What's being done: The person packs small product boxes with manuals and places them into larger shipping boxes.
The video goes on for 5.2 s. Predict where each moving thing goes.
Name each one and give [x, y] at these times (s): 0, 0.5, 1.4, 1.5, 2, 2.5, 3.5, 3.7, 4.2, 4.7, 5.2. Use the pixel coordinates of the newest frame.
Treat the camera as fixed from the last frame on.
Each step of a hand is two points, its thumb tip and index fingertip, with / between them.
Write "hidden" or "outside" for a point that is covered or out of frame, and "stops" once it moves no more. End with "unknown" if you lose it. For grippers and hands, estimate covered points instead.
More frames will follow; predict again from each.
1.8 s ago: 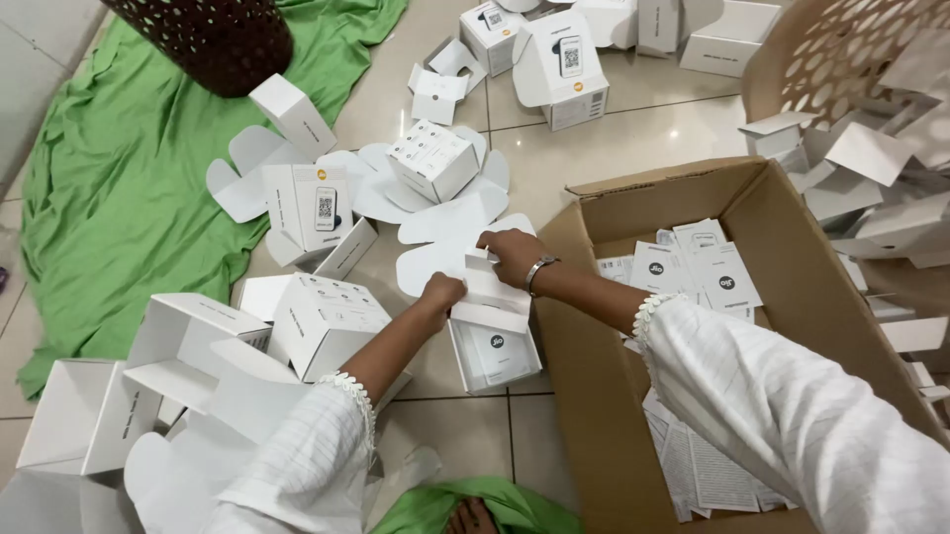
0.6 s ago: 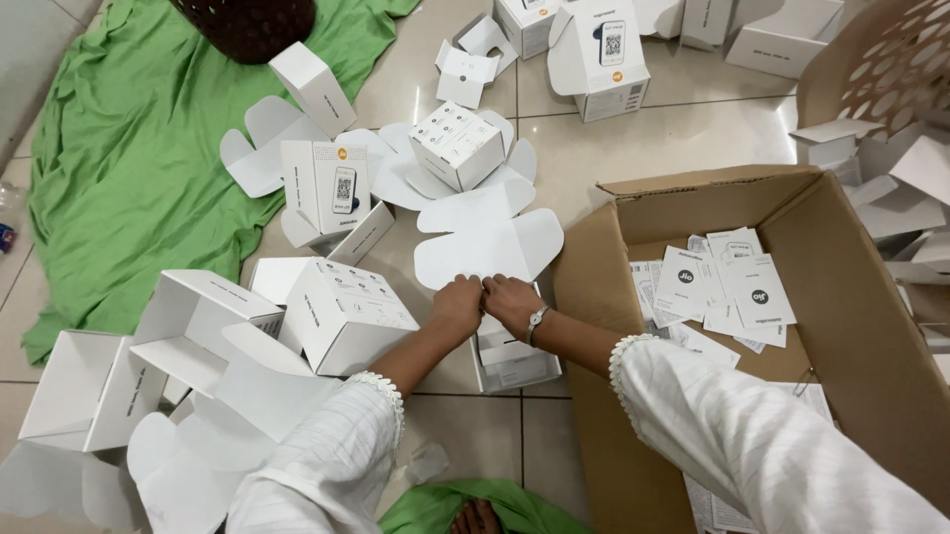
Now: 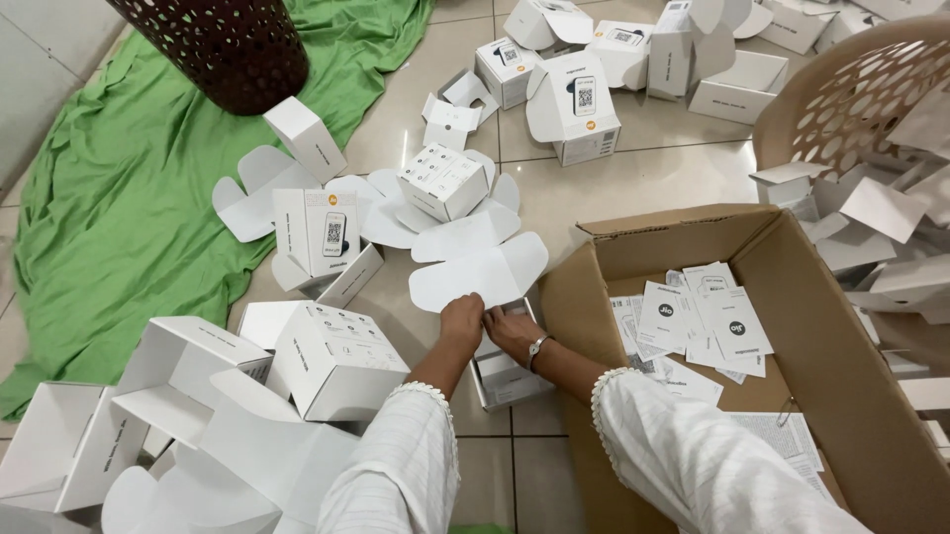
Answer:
white cardboard insert with wide slot: hidden hidden hidden hidden hidden hidden outside outside outside outside [798, 288]
left hand: [473, 320]/[473, 313] [495, 311]/[489, 303] [524, 210]/[527, 209] [509, 220]/[513, 219] [530, 220]/[528, 213] [602, 186]/[595, 166] [651, 470]/[714, 420] [652, 466]/[706, 418] [843, 323]/[875, 306] outside [789, 214]/[772, 226]
right hand: [500, 332]/[495, 321] [528, 331]/[524, 316] [602, 245]/[594, 244] [587, 248]/[580, 248] [568, 248]/[552, 244] [617, 236]/[620, 215] [738, 477]/[716, 390] [739, 477]/[719, 403] [896, 365]/[912, 366] [946, 407]/[947, 406] [869, 296]/[862, 276]

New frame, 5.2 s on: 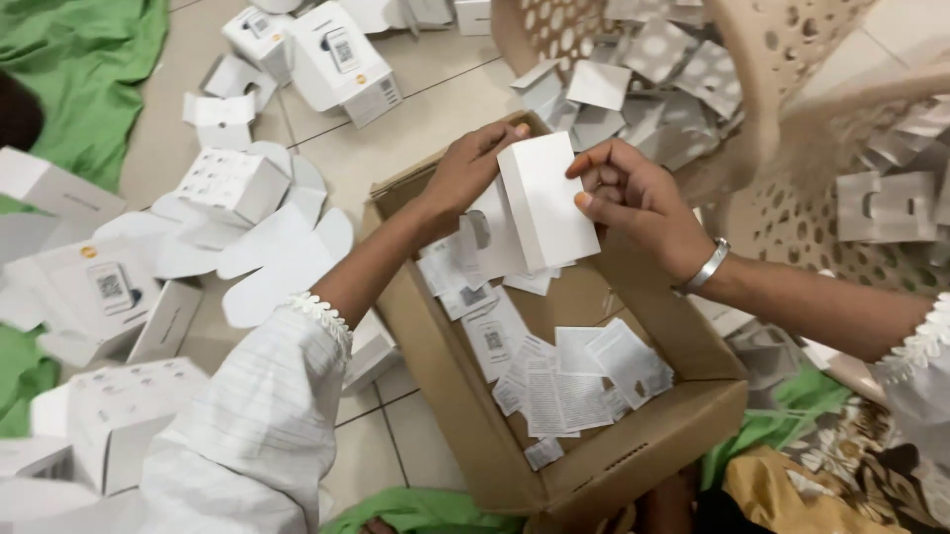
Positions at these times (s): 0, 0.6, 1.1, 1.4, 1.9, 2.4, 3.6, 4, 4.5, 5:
folded white cardboard insert: [347, 331] [347, 331] [347, 331] [347, 331] [347, 331] [347, 331] [298, 348] [261, 306] [291, 358] [309, 348]
white cardboard insert with wide slot: [530, 208] [391, 330] [382, 460] stops
white cardboard insert with round hole: [598, 85] [598, 85] [598, 85] [608, 97] [557, 33] [295, 258] [276, 424] [311, 447] stops
left hand: [524, 132]/[526, 145] [368, 319]/[367, 317] [477, 202]/[479, 194] [559, 179]/[562, 160] [459, 156]/[463, 158] [223, 201]/[267, 217] [325, 370]/[318, 374] [320, 328]/[300, 281] [320, 319]/[330, 294] [295, 401]/[287, 379]
right hand: [581, 198]/[575, 179] [425, 297]/[411, 285] [485, 181]/[482, 169] [606, 105]/[660, 107] [573, 63]/[579, 54] [368, 219]/[357, 224] [358, 334]/[342, 316] [303, 292]/[329, 296] [349, 319]/[323, 285] [364, 309]/[355, 299]

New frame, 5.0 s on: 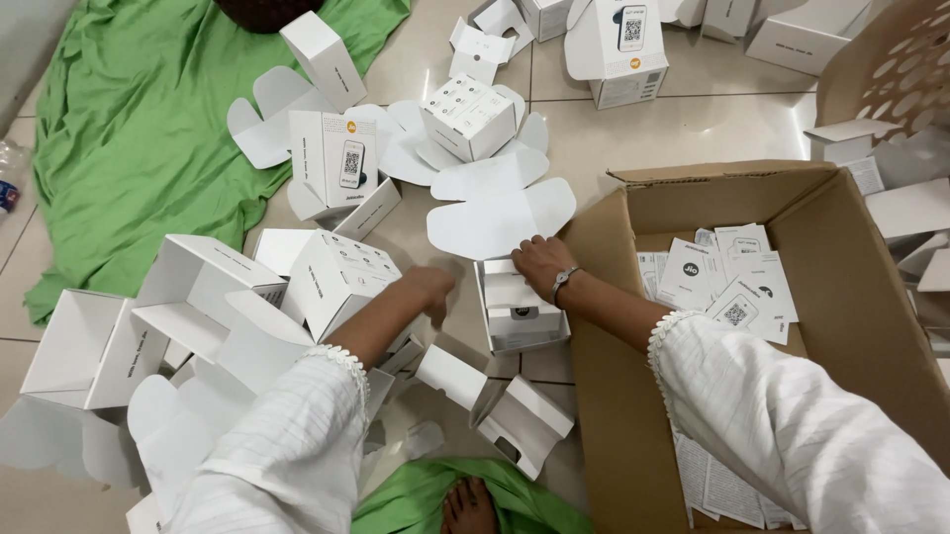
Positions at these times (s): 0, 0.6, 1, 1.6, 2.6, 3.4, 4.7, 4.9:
white cardboard insert with round hole: [451, 377] [459, 373] [496, 272] [546, 213] [524, 265] [510, 288] [519, 296] [519, 296]
left hand: [433, 329]/[431, 307] [444, 372]/[459, 358] [481, 255]/[478, 254] [507, 200]/[516, 208] [498, 225]/[493, 248] [471, 240]/[478, 261] [496, 253]/[492, 270] [497, 250]/[491, 265]
right hand: [530, 276]/[526, 263] [527, 269]/[520, 255] [522, 233]/[529, 253] [564, 188]/[568, 204] [527, 238]/[522, 234] [523, 249]/[519, 257] [526, 260]/[523, 265] [526, 261]/[522, 265]

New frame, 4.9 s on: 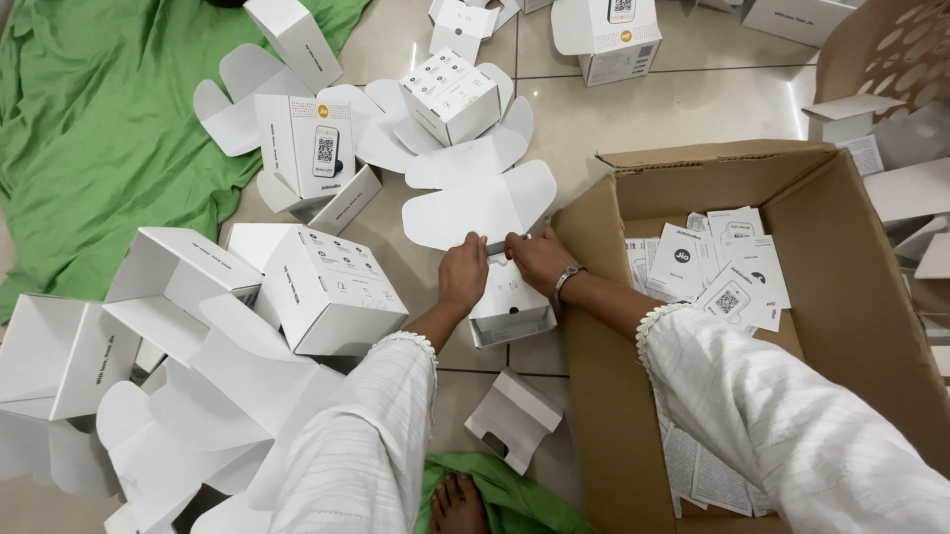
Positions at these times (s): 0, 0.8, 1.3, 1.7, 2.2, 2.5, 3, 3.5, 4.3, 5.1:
white cardboard insert with round hole: [508, 289] [505, 292] [509, 289] [509, 286] [502, 285] [502, 286] [501, 287] [499, 288] [496, 286] [495, 269]
left hand: [484, 238]/[478, 253] [481, 230]/[477, 242] [486, 236]/[479, 245] [493, 241]/[487, 245] [472, 228]/[468, 214] [475, 241]/[474, 229] [479, 261]/[476, 232] [479, 260]/[475, 231] [474, 257]/[475, 229] [458, 246]/[449, 258]
right hand: [515, 249]/[511, 253] [505, 322]/[498, 260] [510, 292]/[500, 265] [520, 311]/[504, 262] [523, 327]/[527, 320] [517, 320]/[521, 317] [525, 326]/[521, 322] [519, 317]/[502, 293] [527, 298]/[511, 259] [533, 294]/[505, 284]

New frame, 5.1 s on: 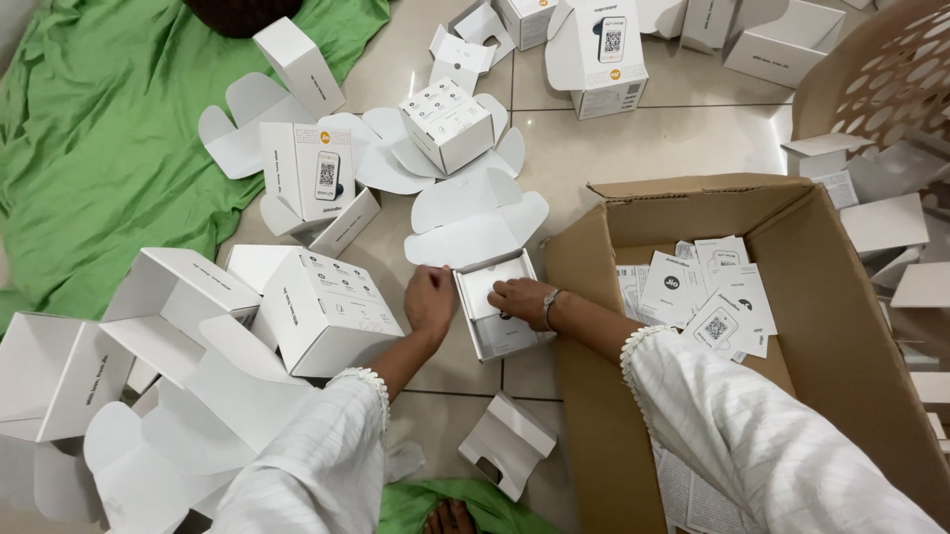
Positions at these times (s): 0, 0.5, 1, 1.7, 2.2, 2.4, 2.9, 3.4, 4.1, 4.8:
white product box with QR-code lid: [503, 309] [512, 300] [513, 294] [499, 289] [498, 282] [498, 281] [497, 284] [489, 287] [492, 299] [590, 375]
left hand: [455, 266]/[446, 278] [458, 248]/[454, 245] [452, 243]/[451, 236] [445, 232]/[442, 210] [447, 217]/[467, 234] [454, 224]/[472, 235] [456, 226]/[472, 241] [477, 274]/[442, 258] [477, 281]/[447, 281] [477, 136]/[474, 138]
right hand: [528, 314]/[500, 304] [533, 307]/[511, 297] [531, 296]/[518, 295] [568, 224]/[561, 209] [546, 261]/[531, 222] [549, 261]/[526, 227] [550, 273]/[528, 241] [569, 283]/[524, 263] [488, 301]/[515, 256] [609, 332]/[575, 284]

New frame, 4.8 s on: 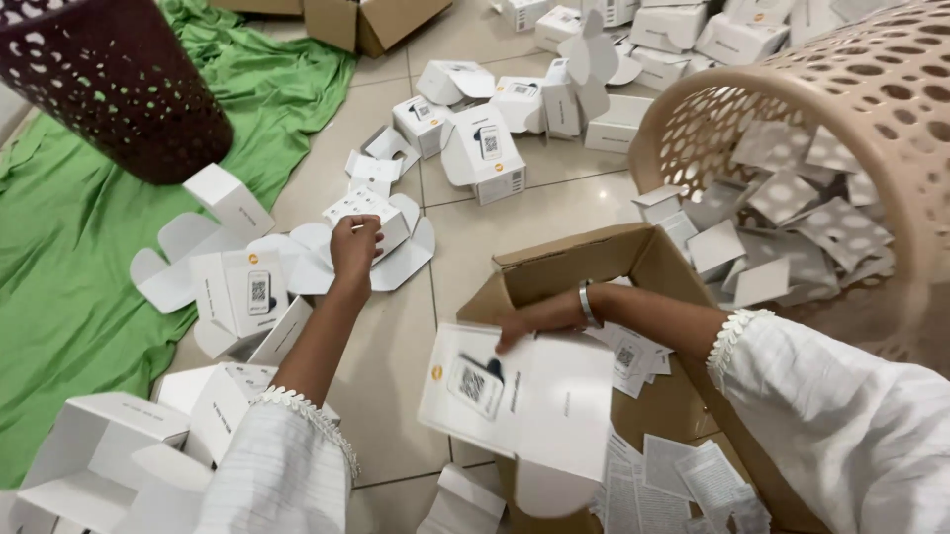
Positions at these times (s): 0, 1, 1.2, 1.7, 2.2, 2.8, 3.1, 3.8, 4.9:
white product box with printed icons: [230, 408] [230, 408] [230, 408] [230, 408] [238, 401] [279, 355] [324, 330] [440, 319] [423, 357]
open white product box: [101, 445] [101, 445] [101, 445] [101, 445] [101, 445] [95, 448] [127, 415] [317, 323] [334, 339]
left hand: [376, 220]/[376, 222] [438, 458]/[447, 404] [423, 482]/[447, 438] [468, 450]/[451, 456] [312, 430]/[299, 394] [278, 357]/[300, 298] [385, 312]/[395, 300] [415, 274]/[432, 239] [563, 281]/[561, 266]
right hand: [500, 347]/[477, 320] [527, 293]/[520, 279] [511, 368]/[499, 350] [474, 434]/[462, 417] [435, 436]/[425, 415] [342, 387]/[373, 334] [382, 345]/[402, 304] [455, 345]/[441, 360] [620, 333]/[621, 321]

